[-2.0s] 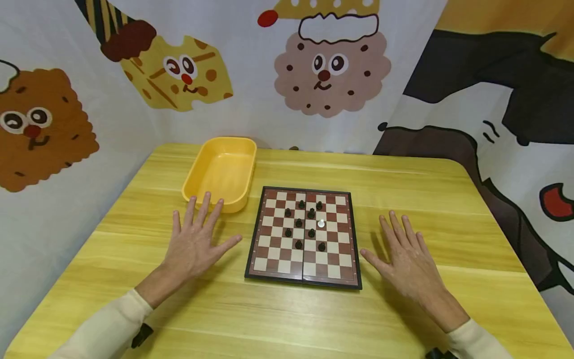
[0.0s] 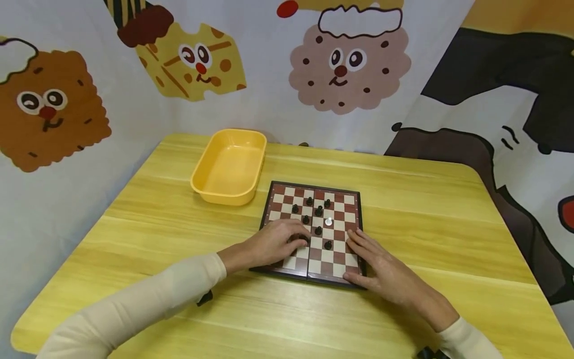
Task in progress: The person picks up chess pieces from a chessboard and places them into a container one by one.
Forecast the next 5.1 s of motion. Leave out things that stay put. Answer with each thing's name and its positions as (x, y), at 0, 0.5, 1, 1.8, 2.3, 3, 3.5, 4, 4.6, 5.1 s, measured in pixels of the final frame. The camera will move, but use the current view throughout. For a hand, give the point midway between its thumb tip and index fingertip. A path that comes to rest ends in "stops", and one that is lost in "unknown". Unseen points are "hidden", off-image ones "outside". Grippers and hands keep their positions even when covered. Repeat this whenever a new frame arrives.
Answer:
black chess pawn: hidden (303, 239) (290, 228) (259, 198) (242, 175) (235, 179) (238, 186) stops
left hand: (311, 242) (307, 237) (294, 225) (263, 196) (245, 172) (237, 175) (238, 173) (247, 171) (267, 189) (287, 211)

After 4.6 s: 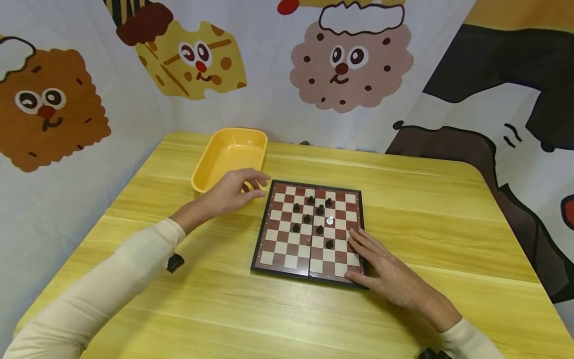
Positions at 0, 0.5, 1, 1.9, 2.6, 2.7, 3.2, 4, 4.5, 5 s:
black chess pawn: (296, 227) (296, 227) (296, 227) (296, 228) (284, 210) (280, 208) (268, 194) (246, 176) (238, 177) (233, 188)
left hand: (268, 188) (288, 210) (301, 227) (300, 226) (286, 208) (284, 205) (271, 192) (249, 172) (240, 174) (239, 174)

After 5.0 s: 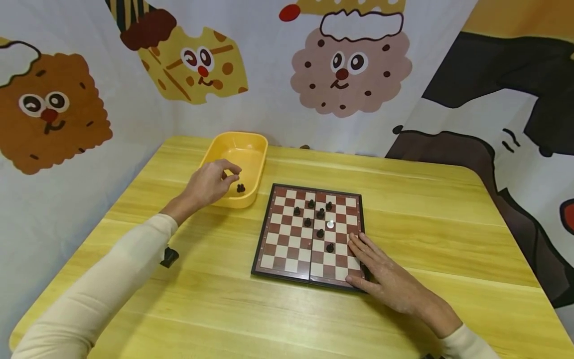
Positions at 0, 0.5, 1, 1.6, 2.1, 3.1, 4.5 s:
black chess pawn: (297, 211) (297, 211) (297, 211) (297, 211) (297, 211) (285, 198) (241, 175)
left hand: (240, 177) (246, 172) (264, 173) (288, 194) (302, 211) (288, 193) (241, 172)

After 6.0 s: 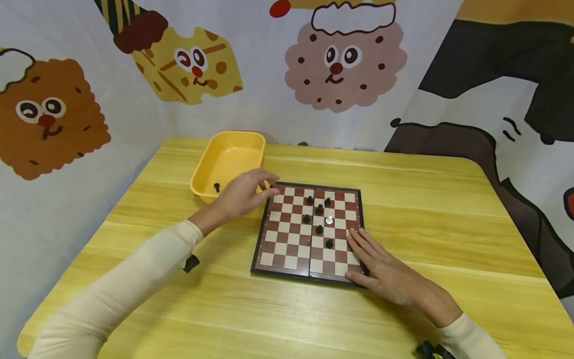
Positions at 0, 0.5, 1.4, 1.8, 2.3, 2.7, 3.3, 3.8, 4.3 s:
black chess pawn: (306, 218) (306, 218) (306, 219) (306, 217) (299, 210) (285, 200) (260, 188) (241, 182) (232, 179)
left hand: (280, 187) (306, 214) (311, 218) (310, 214) (302, 208) (287, 199) (263, 185) (244, 178) (233, 176)

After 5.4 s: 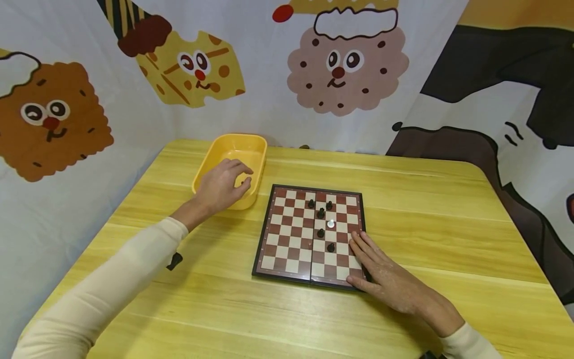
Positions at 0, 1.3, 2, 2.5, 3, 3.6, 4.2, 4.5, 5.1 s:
black chess pawn: (310, 203) (312, 205) (311, 205) (305, 202) (292, 195) (266, 181) (240, 176) (235, 179) (208, 194)
left hand: (252, 176) (315, 202) (315, 202) (310, 201) (299, 193) (275, 177) (250, 173) (242, 174) (236, 171)

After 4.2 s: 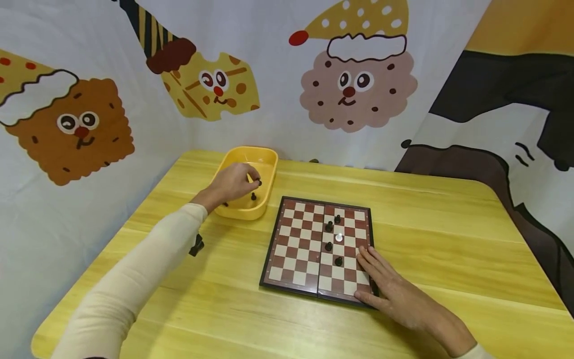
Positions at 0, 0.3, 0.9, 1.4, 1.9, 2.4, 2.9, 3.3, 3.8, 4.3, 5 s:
black chess pawn: (259, 182) (255, 185) (231, 197) stops
tall black chess piece: (329, 227) (329, 227) (329, 227) (329, 227) (329, 227) (329, 227) (329, 227) (330, 225) (329, 225) (323, 222) (303, 209)
left hand: (261, 183) (254, 185) (248, 181) (257, 180) (275, 179) (312, 203) (330, 219) (334, 224) (334, 224) (328, 219) (308, 207)

